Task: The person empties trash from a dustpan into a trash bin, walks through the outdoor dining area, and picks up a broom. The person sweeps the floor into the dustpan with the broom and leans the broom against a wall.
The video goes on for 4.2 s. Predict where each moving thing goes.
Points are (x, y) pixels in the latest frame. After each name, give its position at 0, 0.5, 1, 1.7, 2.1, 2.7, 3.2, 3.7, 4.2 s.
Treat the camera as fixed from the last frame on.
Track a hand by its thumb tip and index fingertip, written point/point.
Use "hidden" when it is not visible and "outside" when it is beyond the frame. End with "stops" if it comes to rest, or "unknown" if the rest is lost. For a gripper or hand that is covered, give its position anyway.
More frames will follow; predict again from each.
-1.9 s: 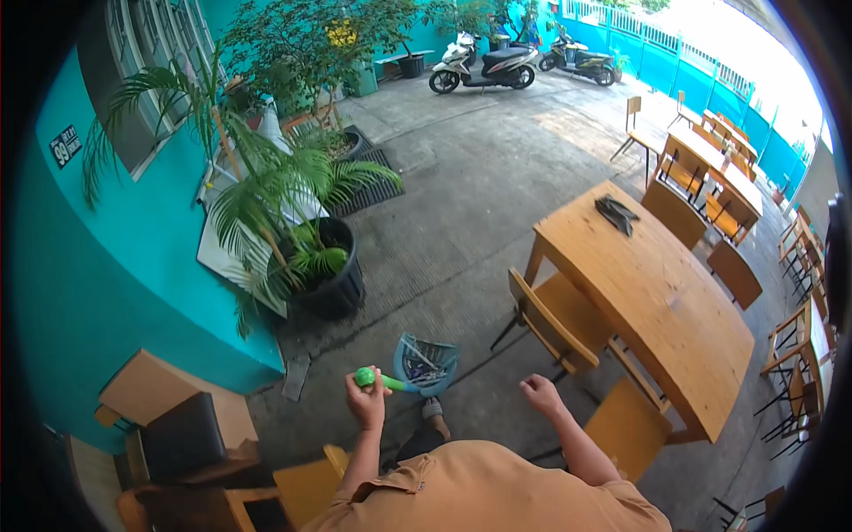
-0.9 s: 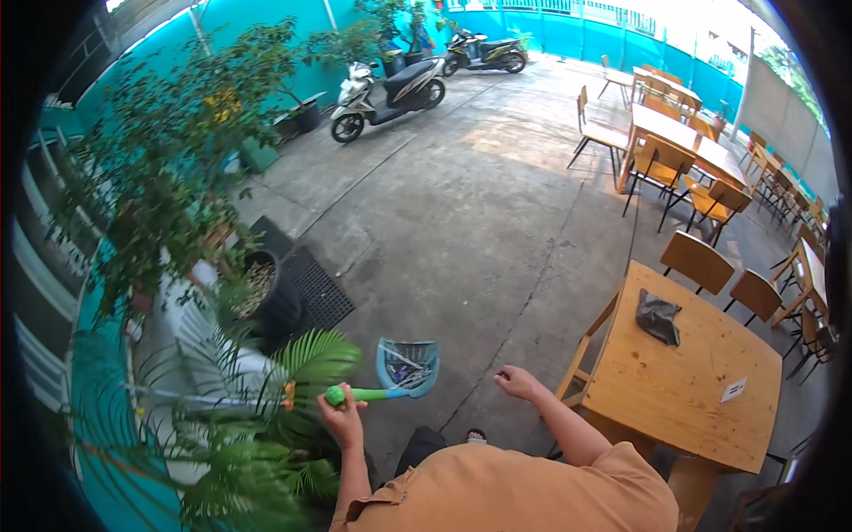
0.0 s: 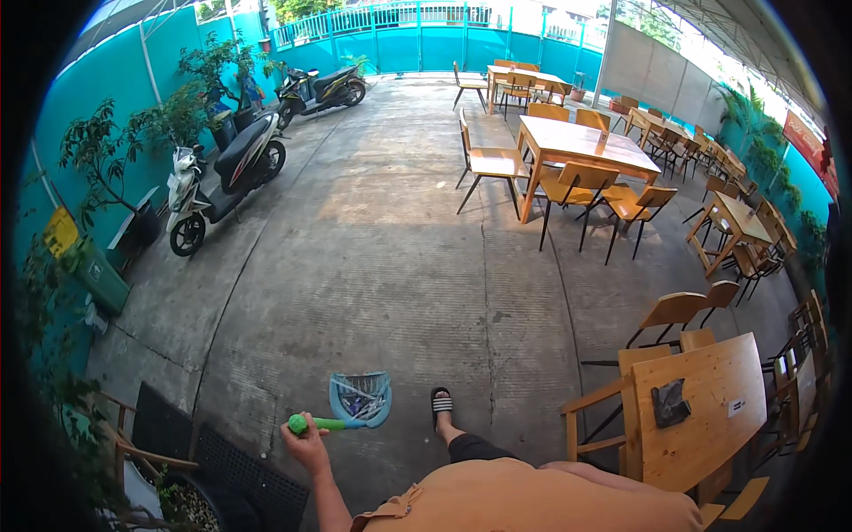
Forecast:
blue dustpan with green handle: (355, 407) (338, 265) (334, 181) (344, 127) (344, 117) (355, 90) (367, 73) (379, 73) (398, 77)
left hand: (307, 412)/(302, 419) (293, 260)/(288, 268) (313, 172)/(308, 177) (320, 122)/(316, 125) (335, 114)/(332, 116) (346, 88)/(343, 91) (366, 72)/(364, 73) (382, 65)/(379, 67) (366, 87)/(364, 89)
right hand: (526, 467)/(530, 470) (486, 339)/(492, 361) (444, 243)/(456, 261) (415, 169)/(425, 180) (397, 136)/(402, 142) (432, 141)/(437, 144) (379, 89)/(377, 93) (383, 77)/(381, 79) (401, 76)/(401, 77)

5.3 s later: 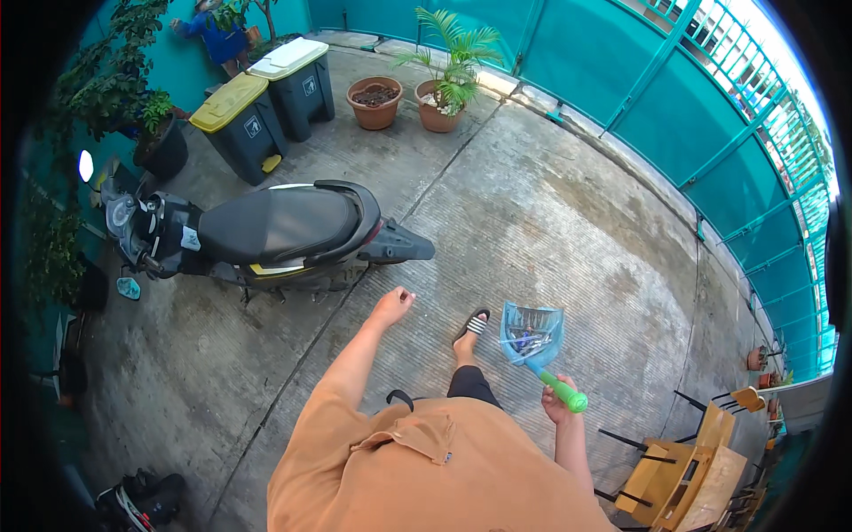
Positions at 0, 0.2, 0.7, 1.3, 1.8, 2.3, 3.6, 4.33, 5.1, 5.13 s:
blue dustpan with green handle: (534, 348) (529, 286) (490, 160) (425, 76) (370, 53) (355, 40) (337, 15) (300, 18) (298, 41) (298, 41)
white trash bin lid: (288, 59) (288, 59) (288, 59) (288, 59) (288, 59) (288, 59) (279, 36) stops
left hand: (413, 294)/(406, 297) (383, 323)/(373, 329) (434, 276)/(429, 286) (410, 107)/(413, 118) (365, 79)/(365, 85) (316, 74)/(318, 79) (271, 36)/(275, 37) (261, 31)/(265, 33) stops
right hand: (561, 373)/(554, 377) (557, 299)/(553, 306) (521, 159)/(519, 167) (458, 62)/(457, 69) (399, 40)/(397, 45) (383, 29)/(383, 34) outside/(365, 4) (323, 7)/(327, 13) (333, 39)/(332, 36) (333, 38)/(333, 36)

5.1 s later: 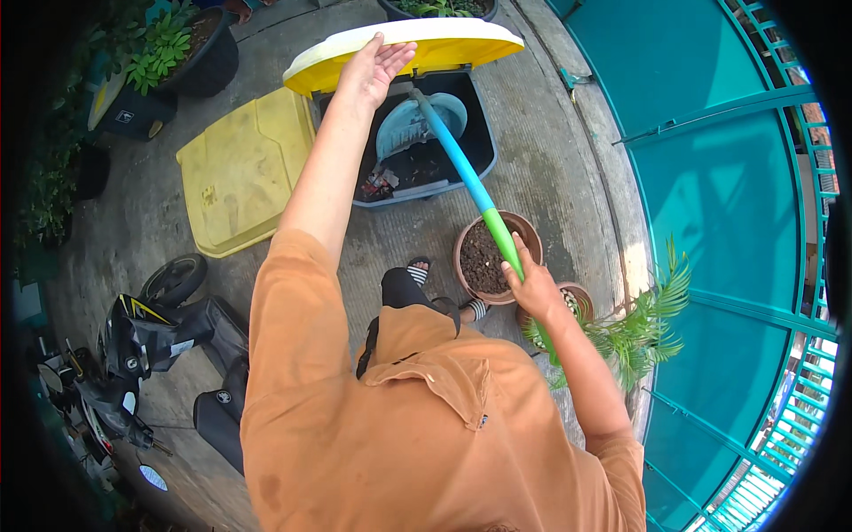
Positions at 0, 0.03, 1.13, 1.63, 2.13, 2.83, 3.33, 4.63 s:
blue dustpan with green handle: (446, 144) (446, 143) (478, 148) (611, 264) (675, 424) outside outside outside
white trash bin lid: (413, 47) (416, 46) (407, 57) (415, 105) (415, 112) hidden hidden hidden
left hand: (380, 32)/(395, 36) (381, 33)/(395, 37) (374, 48)/(388, 55) (392, 142)/(405, 145) (414, 170)/(413, 177) (493, 360)/(490, 350) (524, 445)/(522, 441) (440, 531)/(443, 527)
right hand: (509, 266)/(521, 231) (509, 265)/(522, 232) (521, 336)/(541, 308) (526, 403)/(550, 397) (536, 470)/(546, 465) (454, 524)/(453, 521) outside outside

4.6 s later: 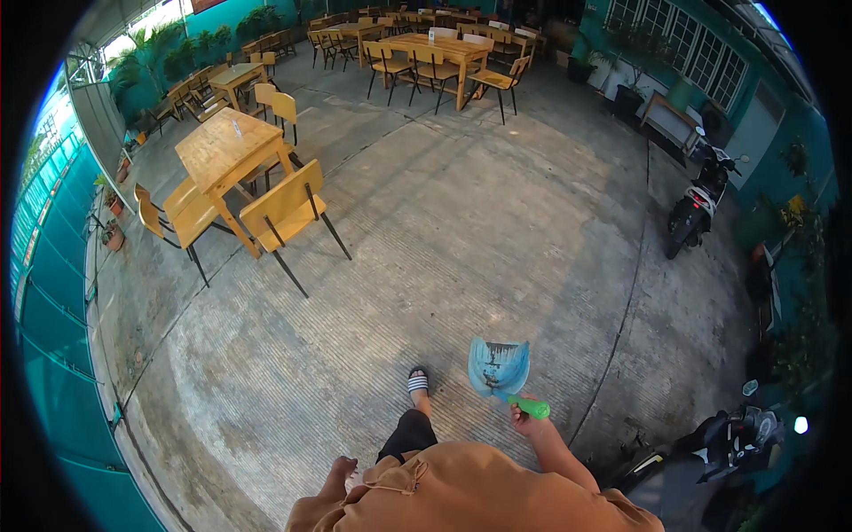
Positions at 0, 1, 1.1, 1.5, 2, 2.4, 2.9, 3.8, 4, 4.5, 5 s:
blue dustpan with green handle: (503, 378) (525, 225) (527, 208) (532, 165) (552, 151) (557, 146) (575, 112) (591, 108) (592, 101) (591, 82) (588, 81)
left hand: (356, 456)/(356, 463) (384, 261)/(378, 270) (388, 252)/(380, 257) (423, 202)/(419, 208) (458, 125)/(456, 128) (477, 123)/(473, 125) (498, 121)/(495, 124) (536, 94)/(533, 95) (540, 92)/(538, 94) (552, 86)/(551, 88) (550, 75)/(548, 77)
right hand: (525, 390)/(519, 397) (538, 222)/(535, 223) (538, 206)/(535, 207) (551, 171)/(548, 174) (560, 154)/(556, 154) (566, 147)/(564, 146) (584, 115)/(582, 116) (599, 109)/(597, 108) (600, 101)/(599, 100) (601, 82)/(600, 82) (595, 80)/(594, 80)

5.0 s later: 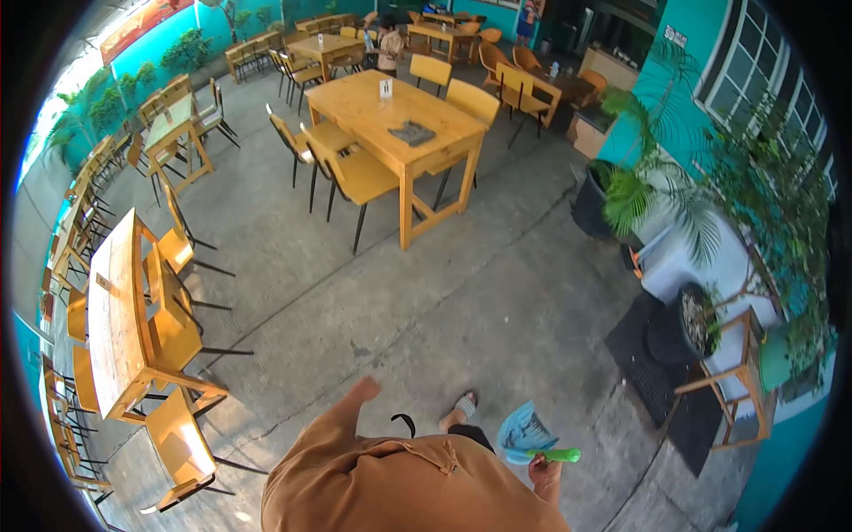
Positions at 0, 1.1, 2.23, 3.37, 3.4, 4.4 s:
blue dustpan with green handle: (528, 440) (578, 182) (528, 101) (459, 54) (457, 54) (414, 39)
left hand: (382, 386)/(375, 389) (495, 201)/(490, 207) (532, 98)/(526, 97) (462, 56)/(459, 55) (460, 55)/(457, 55) (415, 40)/(412, 40)
right hand: (559, 444)/(548, 449) (600, 194)/(595, 198) (540, 102)/(539, 105) (489, 71)/(488, 74) (489, 72)/(489, 74) (450, 61)/(451, 64)

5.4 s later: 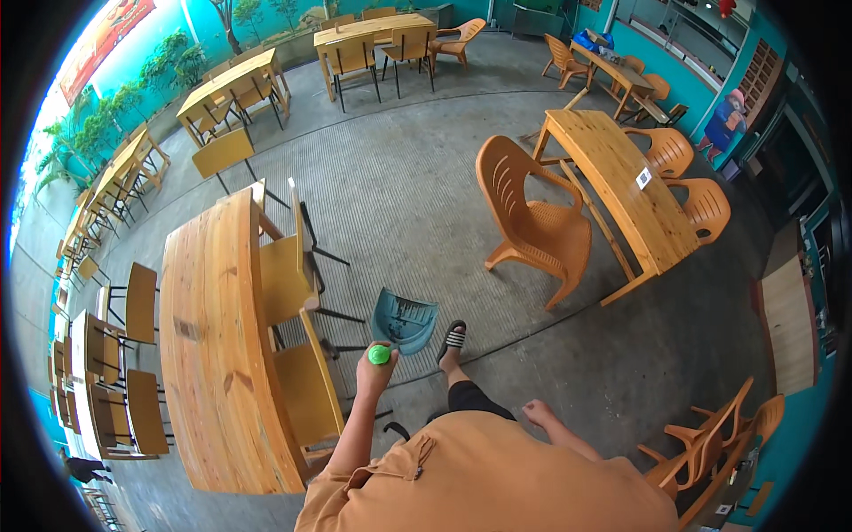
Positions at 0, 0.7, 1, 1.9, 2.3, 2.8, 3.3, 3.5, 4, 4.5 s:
blue dustpan with green handle: (399, 329) (374, 214) (383, 189) (420, 137) (437, 141) (445, 120) (443, 114) (441, 110) (432, 98) (420, 88)
orange plastic armchair: (535, 226) (535, 226) (528, 223) (538, 230) (562, 240) (563, 251) (569, 218) (569, 218) hidden hidden
wooden-handled stick broom: (566, 108) (566, 108) (566, 108) (566, 108) (566, 108) (566, 108) (566, 108) (566, 108) (549, 110) (552, 123)
left hand: (395, 351)/(388, 344) (356, 225)/(352, 221) (361, 190)/(358, 189) (396, 134)/(394, 133) (409, 127)/(407, 128) (423, 109)/(421, 108) (429, 111)/(425, 111) (426, 111)/(422, 111) (424, 100)/(419, 101) (416, 91)/(411, 92)
right hand: (523, 403)/(528, 403) (486, 226)/(481, 237) (494, 206)/(490, 220) (504, 211)/(497, 215) (548, 246)/(545, 254) (574, 268)/(585, 277) (547, 176)/(554, 181) (551, 140)/(560, 140) (573, 102)/(577, 93) (577, 115)/(580, 118)

